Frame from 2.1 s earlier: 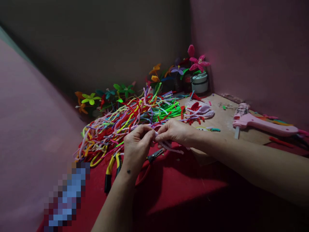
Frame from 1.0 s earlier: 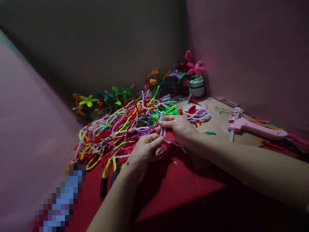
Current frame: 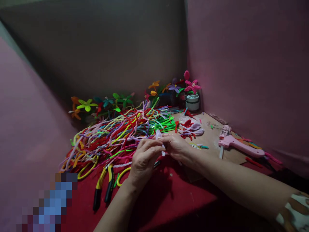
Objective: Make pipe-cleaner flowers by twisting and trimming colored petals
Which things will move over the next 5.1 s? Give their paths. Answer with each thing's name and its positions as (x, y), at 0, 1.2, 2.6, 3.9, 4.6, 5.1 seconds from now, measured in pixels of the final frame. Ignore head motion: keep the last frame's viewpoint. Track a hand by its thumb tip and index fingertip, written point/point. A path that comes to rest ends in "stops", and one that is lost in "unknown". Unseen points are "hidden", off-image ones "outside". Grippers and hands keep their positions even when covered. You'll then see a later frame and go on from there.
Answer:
lilac pipe-cleaner petal: (159, 138) (155, 141) (154, 141) (157, 143) (159, 142) (159, 145)
left hand: (160, 152)/(167, 151) (151, 148)/(153, 149) (155, 145)/(153, 146) (161, 153)/(161, 143) (157, 153)/(158, 147) (160, 147)/(158, 154)

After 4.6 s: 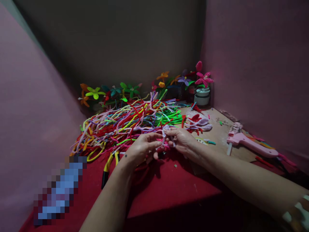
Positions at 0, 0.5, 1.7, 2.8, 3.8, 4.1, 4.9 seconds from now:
lilac pipe-cleaner petal: (165, 133) (166, 136) (159, 131) (162, 133) stops
left hand: (164, 143)/(164, 138) (166, 138)/(164, 144) (162, 137)/(159, 139) (166, 138)/(164, 135) stops

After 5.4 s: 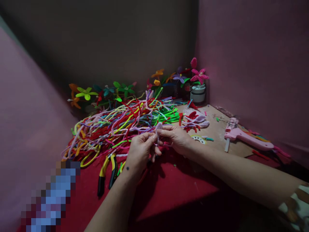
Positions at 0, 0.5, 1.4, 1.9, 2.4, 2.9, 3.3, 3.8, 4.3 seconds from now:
lilac pipe-cleaner petal: (159, 130) (155, 139) (155, 145) (155, 141) (157, 139) (159, 126) (162, 125) (168, 119) (169, 120)
left hand: (160, 134)/(160, 142) (155, 134)/(155, 132) (159, 137)/(155, 144) (157, 135)/(154, 140) (157, 133)/(156, 139) (159, 132)/(157, 137) (158, 130)/(157, 135) (170, 135)/(168, 139) (173, 138)/(172, 146)
right hand: (158, 131)/(158, 136) (153, 143)/(158, 149) (156, 147)/(158, 149) (156, 143)/(163, 149) (156, 142)/(162, 147) (159, 128)/(159, 133) (159, 127)/(163, 133) (165, 118)/(168, 124) (165, 121)/(167, 125)

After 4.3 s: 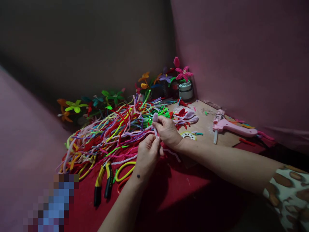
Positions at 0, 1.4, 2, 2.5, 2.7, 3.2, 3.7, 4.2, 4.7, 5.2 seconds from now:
lilac pipe-cleaner petal: (155, 122) (150, 130) (144, 135) (145, 134) (144, 134) (144, 137) (145, 139) (152, 124) (157, 119) (160, 111)
left hand: (161, 138)/(161, 147) (145, 136)/(146, 139) (146, 136)/(146, 137) (150, 136)/(149, 139) (148, 135)/(148, 136) (146, 133)/(146, 134) (143, 133)/(143, 137) (150, 133)/(150, 136) (164, 141)/(160, 145) (134, 168)/(133, 169)
right hand: (153, 123)/(155, 126) (148, 135)/(153, 137) (149, 142)/(154, 144) (150, 141)/(157, 145) (149, 142)/(155, 144) (148, 144)/(154, 145) (147, 145)/(152, 147) (149, 127)/(154, 131) (153, 119)/(156, 122) (157, 113)/(160, 115)

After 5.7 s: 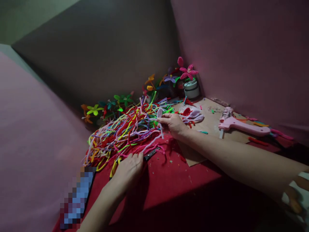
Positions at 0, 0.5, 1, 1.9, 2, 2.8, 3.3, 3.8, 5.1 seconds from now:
lilac pipe-cleaner petal: (160, 117) (153, 128) (154, 131) (154, 127) (154, 126) (152, 131) (152, 132) (153, 129) (152, 128)
red-handled scissors: (146, 159) (141, 150) (142, 150) (129, 153) (133, 154) (145, 150) (145, 150) (140, 161) (145, 161)
left hand: (141, 162)/(142, 160) (139, 152)/(139, 153) (139, 152)/(138, 156) (136, 153)/(136, 141) (137, 154)/(137, 140) (141, 151)/(146, 138) (140, 152)/(144, 149) (139, 162)/(138, 162) (139, 164)/(141, 163)
right hand: (157, 119)/(160, 120) (152, 130)/(152, 130) (152, 136)/(152, 136) (153, 132)/(153, 133) (153, 131)/(153, 132) (153, 139)/(154, 137) (153, 140)/(155, 138) (153, 135)/(156, 136) (151, 133)/(153, 133)

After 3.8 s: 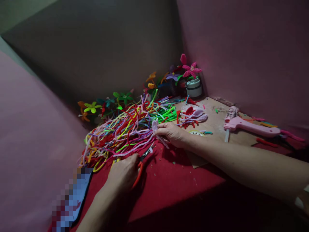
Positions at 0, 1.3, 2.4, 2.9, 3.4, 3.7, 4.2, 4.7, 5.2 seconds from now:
lilac pipe-cleaner petal: (155, 128) (155, 127) (154, 129) (154, 130) (156, 126) (151, 131) (150, 133) (147, 134) (144, 136)
red-handled scissors: (141, 162) (146, 162) (146, 150) (147, 151) (141, 162) (147, 158) stops
left hand: (139, 163)/(138, 163) (140, 165)/(142, 164) (139, 155)/(142, 142) (139, 157)/(143, 150) (138, 166)/(140, 164) (147, 142)/(147, 138) (151, 129)/(150, 132) (148, 129)/(146, 131) (145, 130)/(143, 134)
right hand: (156, 135)/(159, 135) (154, 132)/(155, 132) (155, 135)/(155, 136) (155, 137)/(155, 137) (155, 132)/(158, 128) (152, 137)/(152, 136) (149, 137)/(156, 141) (149, 142)/(153, 146) (147, 144)/(149, 149)

